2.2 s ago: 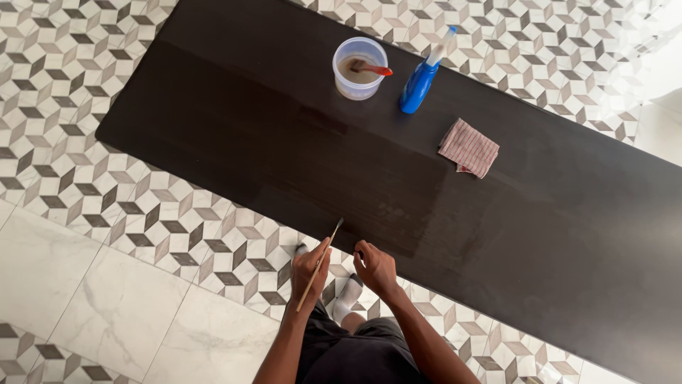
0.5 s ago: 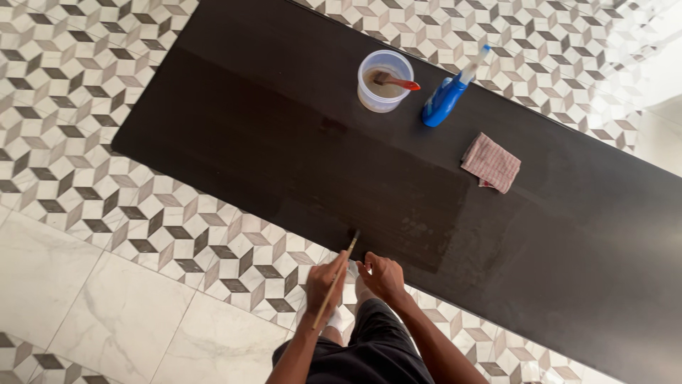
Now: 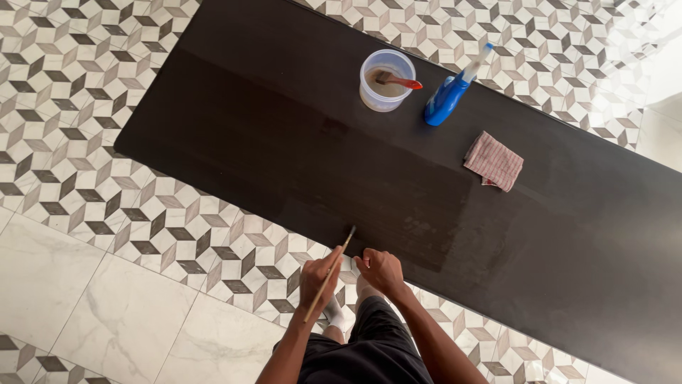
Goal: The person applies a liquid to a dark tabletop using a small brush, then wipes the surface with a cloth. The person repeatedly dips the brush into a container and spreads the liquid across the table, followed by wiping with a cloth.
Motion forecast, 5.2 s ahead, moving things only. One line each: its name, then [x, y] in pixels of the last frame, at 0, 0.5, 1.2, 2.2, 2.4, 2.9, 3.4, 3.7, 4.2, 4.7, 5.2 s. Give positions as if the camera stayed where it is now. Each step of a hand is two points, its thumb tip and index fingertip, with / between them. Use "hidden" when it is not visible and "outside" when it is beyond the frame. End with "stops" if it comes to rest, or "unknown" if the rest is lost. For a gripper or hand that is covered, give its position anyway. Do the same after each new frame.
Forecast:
thin wooden paintbrush: [329, 274] [327, 271] [324, 269] [318, 264] [309, 261] [307, 263] [304, 260] [309, 260] [309, 256] [302, 250] [298, 251]
left hand: [341, 260]/[338, 246] [338, 259]/[334, 245] [334, 255]/[329, 243] [329, 251]/[325, 239] [319, 247]/[314, 235] [317, 248]/[313, 237] [314, 245]/[310, 233] [318, 246]/[315, 236] [321, 242]/[317, 232] [314, 238]/[309, 226] [309, 238]/[305, 223]
right hand: [355, 259]/[369, 267] [356, 258]/[370, 267] [357, 258]/[371, 266] [359, 258]/[371, 265] [359, 258]/[371, 265] [359, 258]/[372, 266] [360, 259]/[373, 266] [362, 258]/[374, 266] [362, 256]/[365, 258] [323, 244]/[327, 245] [321, 240]/[328, 246]

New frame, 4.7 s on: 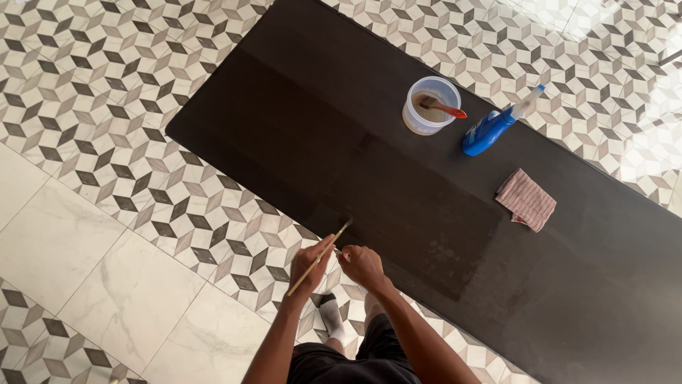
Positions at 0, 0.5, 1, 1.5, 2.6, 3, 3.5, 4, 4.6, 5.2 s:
thin wooden paintbrush: [320, 257] [315, 257] [315, 255] [313, 254] [307, 248] [319, 254] [325, 249] [342, 284] [337, 277] [308, 242]
left hand: [333, 247]/[330, 235] [328, 246]/[326, 232] [327, 245]/[325, 233] [325, 244]/[323, 233] [317, 237]/[314, 226] [332, 245]/[330, 233] [336, 240]/[334, 227] [354, 274]/[353, 260] [348, 266]/[346, 253] [319, 232]/[316, 222]
right hand: [338, 255]/[342, 257] [338, 251]/[343, 258] [338, 252]/[344, 259] [338, 253]/[345, 260] [339, 253]/[346, 264] [339, 254]/[347, 263] [343, 266]/[347, 268] [361, 279]/[363, 281] [362, 279]/[367, 283] [345, 265]/[348, 267]

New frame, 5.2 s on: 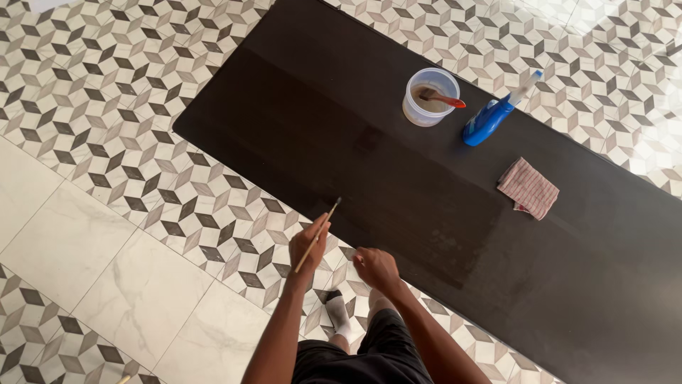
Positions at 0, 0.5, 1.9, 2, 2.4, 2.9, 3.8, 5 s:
thin wooden paintbrush: [318, 235] [302, 242] [301, 243] [300, 242] [300, 243] [305, 248] [304, 246] [314, 254]
left hand: [327, 224]/[324, 215] [313, 230]/[309, 221] [312, 232]/[308, 222] [310, 231]/[307, 221] [311, 231]/[308, 221] [315, 237]/[312, 224] [315, 237]/[312, 226] [322, 242]/[321, 232]
right hand: [354, 257]/[357, 259] [347, 243]/[357, 256] stops

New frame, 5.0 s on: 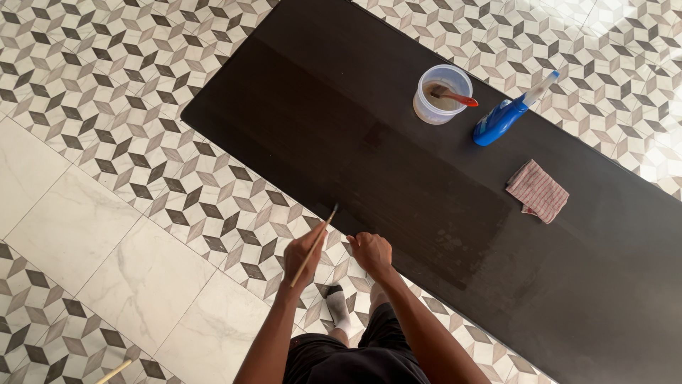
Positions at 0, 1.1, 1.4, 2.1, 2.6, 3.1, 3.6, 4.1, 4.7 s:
thin wooden paintbrush: [314, 245] [322, 249] [324, 250] [321, 252] [328, 258] [329, 259] [323, 258] [332, 263] [344, 273]
left hand: [323, 234]/[322, 223] [331, 237]/[329, 226] [333, 237]/[331, 226] [330, 240]/[328, 228] [339, 247]/[337, 234] [338, 249]/[337, 237] [332, 246]/[331, 234] [341, 251]/[340, 238] [353, 262]/[351, 249]
right hand: [348, 236]/[359, 254] [350, 236]/[358, 249] [351, 235]/[358, 247] [357, 240]/[363, 252] [357, 244]/[363, 254] [357, 245]/[363, 254] [357, 244]/[363, 255] [358, 246]/[364, 256] [370, 257]/[376, 264]

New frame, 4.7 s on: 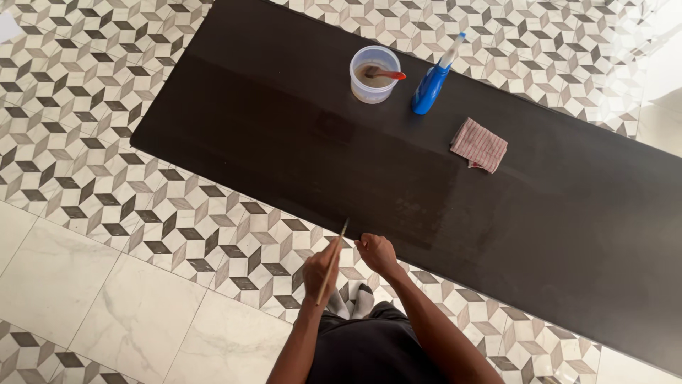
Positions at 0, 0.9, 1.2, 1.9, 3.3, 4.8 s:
thin wooden paintbrush: [332, 261] [346, 266] [327, 254] [340, 265] [350, 277] [367, 280]
left hand: [339, 249]/[335, 238] [352, 253]/[347, 242] [331, 242]/[325, 231] [346, 251]/[341, 240] [356, 262]/[350, 250] [372, 267]/[367, 255]
right hand: [356, 242]/[363, 248] [364, 248]/[371, 252] [365, 249]/[371, 252] [364, 246]/[370, 250] [387, 247]/[391, 255] [403, 252]/[407, 261]

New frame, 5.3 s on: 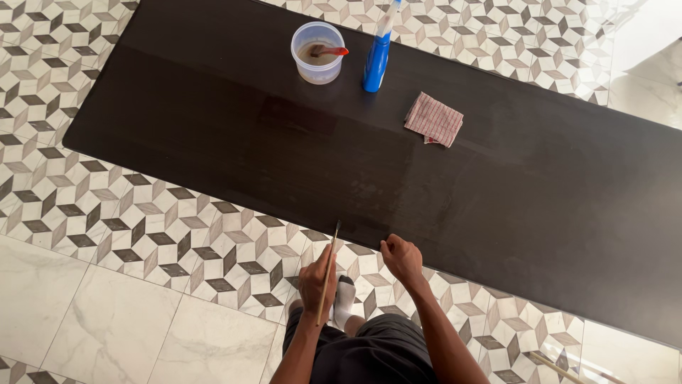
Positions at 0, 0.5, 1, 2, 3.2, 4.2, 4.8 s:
thin wooden paintbrush: [328, 273] [336, 276] [347, 279] [360, 284] [372, 291] [373, 286] [366, 247]
left hand: [333, 259]/[328, 247] [341, 261]/[335, 249] [353, 265]/[347, 250] [369, 269]/[364, 254] [380, 275]/[376, 260] [380, 273]/[378, 256] [374, 234]/[370, 223]
right hand: [383, 243]/[388, 250] [383, 242]/[389, 250] [383, 243]/[389, 251] [398, 245]/[402, 255] stops

